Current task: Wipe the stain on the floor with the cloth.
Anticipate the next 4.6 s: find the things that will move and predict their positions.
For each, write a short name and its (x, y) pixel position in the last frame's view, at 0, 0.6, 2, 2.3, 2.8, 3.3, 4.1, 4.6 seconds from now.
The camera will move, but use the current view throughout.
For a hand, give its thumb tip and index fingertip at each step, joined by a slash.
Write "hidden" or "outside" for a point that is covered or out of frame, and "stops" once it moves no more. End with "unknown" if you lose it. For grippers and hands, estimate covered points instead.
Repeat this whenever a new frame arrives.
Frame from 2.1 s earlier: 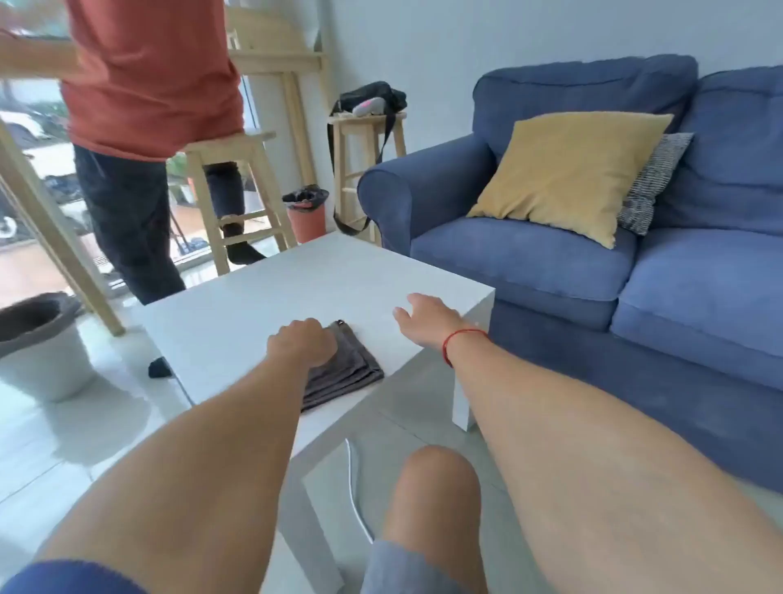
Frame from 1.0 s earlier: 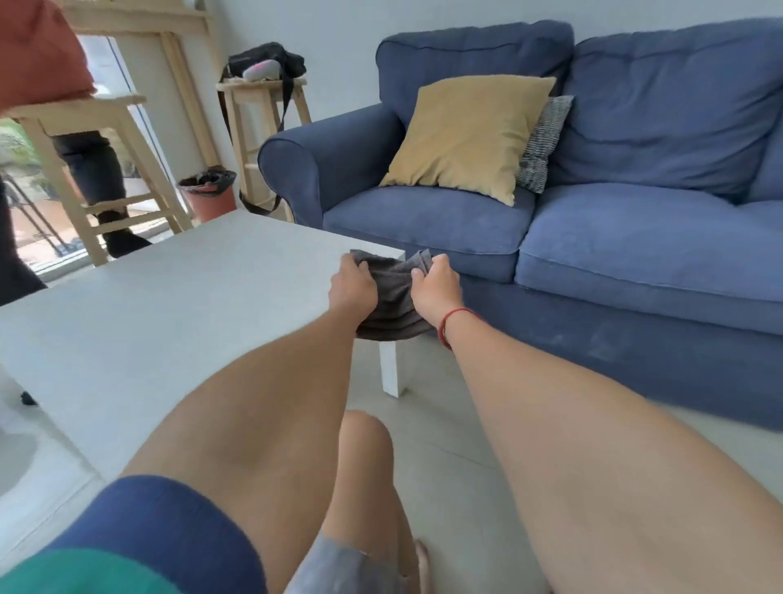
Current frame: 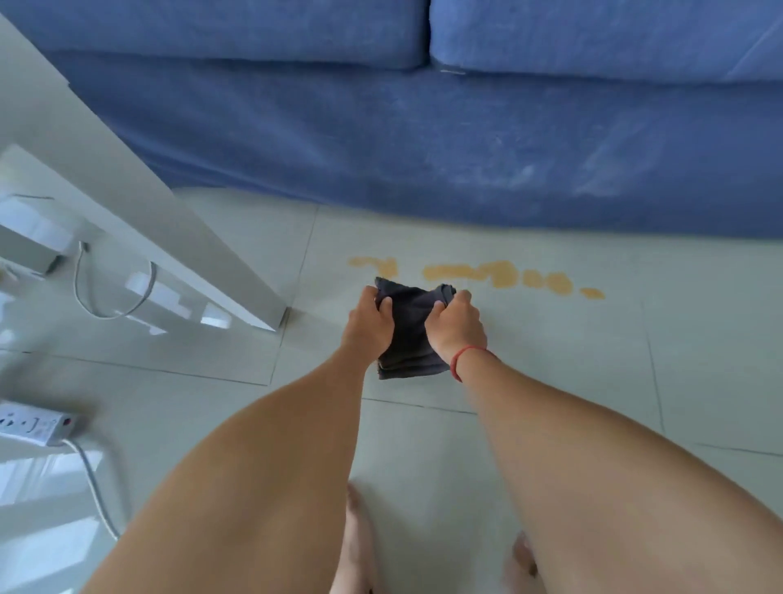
dark gray folded cloth: (412, 331) (430, 322) (417, 306) (437, 297) (408, 296) (516, 320) (499, 284) (504, 319)
left hand: (385, 297)/(381, 300) (343, 295)/(320, 272) (329, 297)/(307, 274) (329, 298)/(306, 275) (331, 294)/(309, 271) (418, 287)/(399, 260) (383, 288)/(367, 262) (382, 288)/(367, 262)
right hand: (443, 303)/(455, 304) (406, 321)/(417, 293) (394, 312)/(388, 290) (407, 293)/(414, 270) (385, 299)/(380, 279) (491, 309)/(497, 287) (469, 273)/(478, 253) (479, 317)/(477, 297)

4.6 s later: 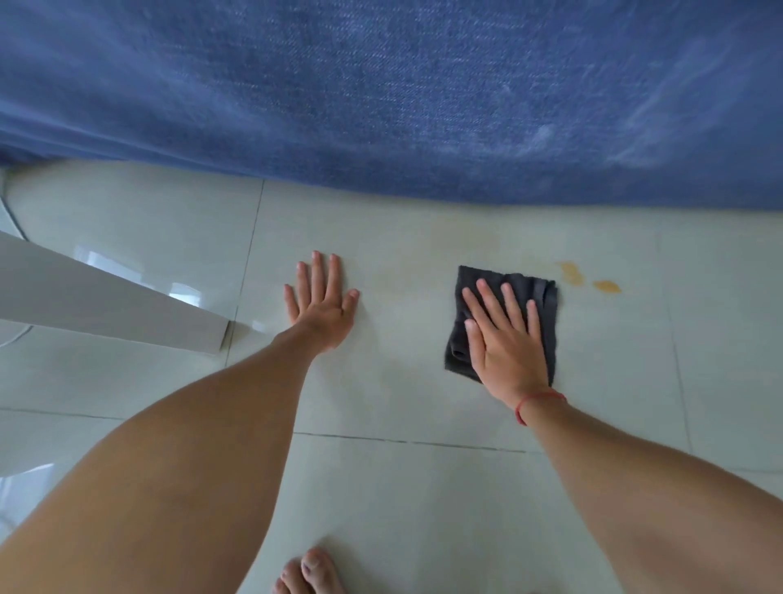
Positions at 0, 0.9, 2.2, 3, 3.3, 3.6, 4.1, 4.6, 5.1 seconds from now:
dark gray folded cloth: (503, 326) (597, 356) (467, 286) (471, 282) (494, 338) (521, 302) (426, 309) (354, 281) (421, 290)
left hand: (351, 289)/(331, 255) (462, 289)/(449, 254) (394, 289)/(375, 253) (392, 289)/(378, 252) (353, 290)/(330, 254) (320, 297)/(295, 265) (295, 301)/(273, 268) (286, 307)/(257, 276) (283, 307)/(256, 276)
right hand: (473, 324)/(469, 296) (574, 337)/(586, 310) (429, 281)/(430, 254) (431, 273)/(436, 244) (461, 341)/(456, 310) (484, 283)/(497, 258) (396, 318)/(387, 291) (310, 283)/(308, 253) (382, 285)/(386, 255)

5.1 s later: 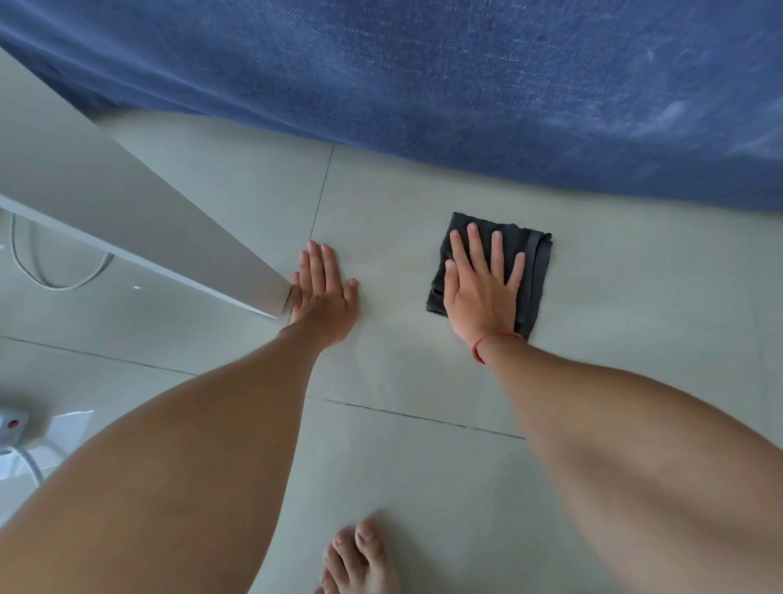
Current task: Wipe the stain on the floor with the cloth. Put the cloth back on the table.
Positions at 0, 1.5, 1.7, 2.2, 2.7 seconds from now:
dark gray folded cloth: (491, 274) (533, 290) (533, 293) (530, 318) (581, 340)
left hand: (346, 279)/(321, 245) (439, 276)/(416, 242) (513, 271)/(472, 264) (517, 308)/(476, 298) (557, 308)/(523, 273)
right hand: (452, 265)/(456, 235) (499, 287)/(504, 251) (565, 284)/(607, 290) (545, 311)/(577, 322) (635, 313)/(646, 314)

